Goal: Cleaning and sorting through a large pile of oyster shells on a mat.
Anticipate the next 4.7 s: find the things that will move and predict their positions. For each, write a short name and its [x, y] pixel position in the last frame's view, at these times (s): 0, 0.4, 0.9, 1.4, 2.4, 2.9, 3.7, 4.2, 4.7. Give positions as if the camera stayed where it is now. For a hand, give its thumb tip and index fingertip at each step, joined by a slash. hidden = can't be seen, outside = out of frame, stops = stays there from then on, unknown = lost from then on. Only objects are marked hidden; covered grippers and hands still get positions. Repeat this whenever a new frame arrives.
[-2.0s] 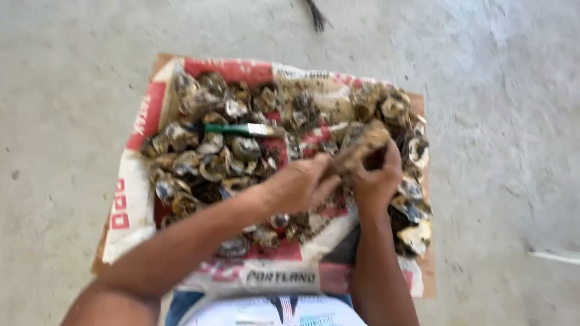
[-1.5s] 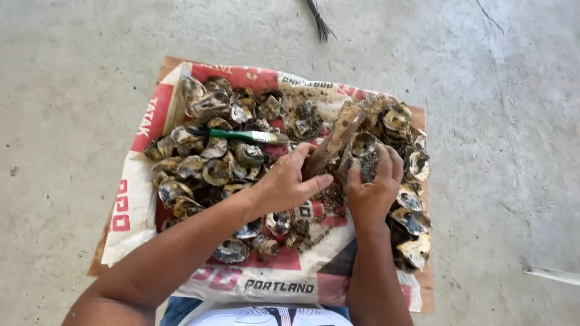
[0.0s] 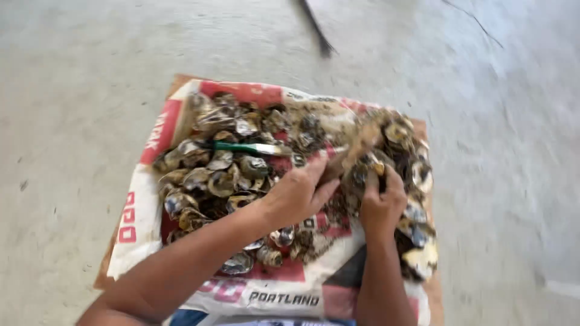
thick wooden stick: [346, 158] [357, 169] [356, 160] [311, 179] [301, 189] [301, 189] hidden hidden hidden
green-handled paintbrush: [245, 148] [245, 148] [245, 148] [245, 148] [242, 147] [240, 142] [317, 176] [318, 178] [313, 186]
oyster shell: [372, 167] [378, 174] [377, 168] [372, 166] [366, 177] [363, 168] [358, 160] stops
left hand: [334, 182]/[327, 154] [343, 196]/[336, 173] [342, 192]/[340, 167] [303, 200]/[297, 176] [219, 143]/[217, 128] [211, 141]/[215, 126] [321, 167]/[318, 151] [332, 180]/[334, 163] [330, 187]/[332, 169]
right hand: [376, 167]/[382, 156] [376, 167]/[386, 157] [372, 168]/[376, 156] [391, 180]/[387, 157] [389, 179]/[372, 157] [384, 168]/[371, 151] [379, 166]/[374, 149] stops

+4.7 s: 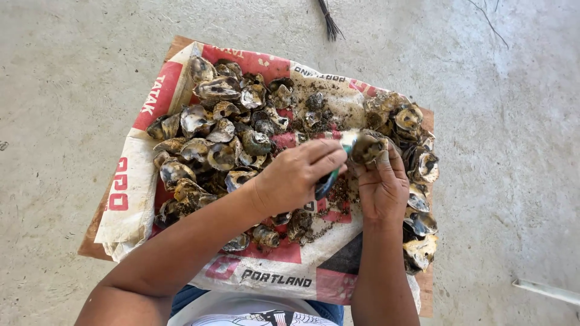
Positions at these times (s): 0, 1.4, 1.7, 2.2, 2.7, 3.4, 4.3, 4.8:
green-handled paintbrush: [335, 166] [349, 172] [338, 151] [344, 165] [348, 165] [351, 183] [323, 173] [330, 184]
oyster shell: [369, 149] [380, 151] [373, 147] [377, 149] [373, 145] [369, 148] [366, 152] [366, 153]
left hand: [342, 173]/[347, 154] [359, 182]/[362, 166] [347, 157]/[347, 140] [351, 173]/[353, 152] [353, 181]/[355, 161] [364, 193]/[365, 172] [336, 179]/[336, 160] [337, 193]/[340, 174]
right hand: [385, 154]/[385, 143] [396, 157]/[396, 142] [390, 158]/[394, 145] [390, 158]/[390, 145] [389, 157]/[393, 141] [381, 159]/[385, 142] stops

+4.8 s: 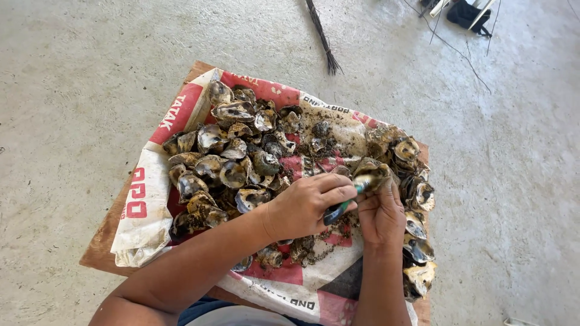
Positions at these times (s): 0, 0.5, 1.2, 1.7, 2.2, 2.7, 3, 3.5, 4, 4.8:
green-handled paintbrush: [347, 201] [343, 188] [336, 176] [336, 184] [345, 193] [337, 182] [330, 172] [337, 186] [338, 188] [329, 173]
left hand: [351, 211]/[355, 193] [351, 194]/[352, 177] [343, 182]/[340, 173] [344, 189]/[345, 171] [350, 204]/[352, 191] [346, 190]/[345, 177] [340, 177]/[337, 164] [348, 189]/[350, 179] [347, 197]/[350, 187] [341, 177]/[338, 168]
right hand: [389, 182]/[384, 171] [388, 184]/[383, 169] [390, 184]/[390, 170] [383, 183]/[387, 177] [384, 184]/[388, 170] [375, 188]/[388, 169] [378, 187]/[390, 169] [393, 184]/[384, 181] [384, 183]/[378, 180] [385, 183]/[377, 181]

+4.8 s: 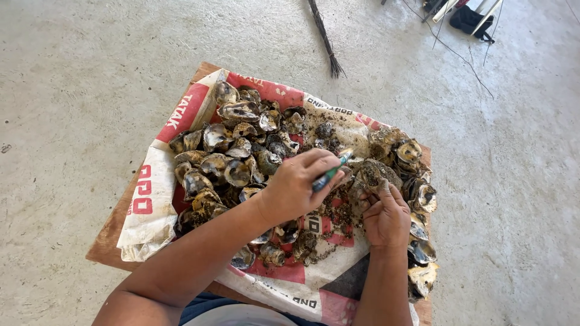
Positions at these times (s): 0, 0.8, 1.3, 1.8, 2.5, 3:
green-handled paintbrush: [332, 171] [338, 181] [324, 157] [326, 160] [322, 157] [327, 165]
left hand: [343, 175]/[341, 166] [349, 192]/[348, 184] [333, 161]/[327, 159] [333, 162]/[328, 162] [333, 163]/[327, 154] [336, 170]/[331, 162]
right hand: [386, 182]/[378, 181] [395, 182]/[379, 182] [397, 183]/[381, 186] [395, 187]/[385, 192] [364, 188]/[362, 188] [378, 183]/[369, 181]

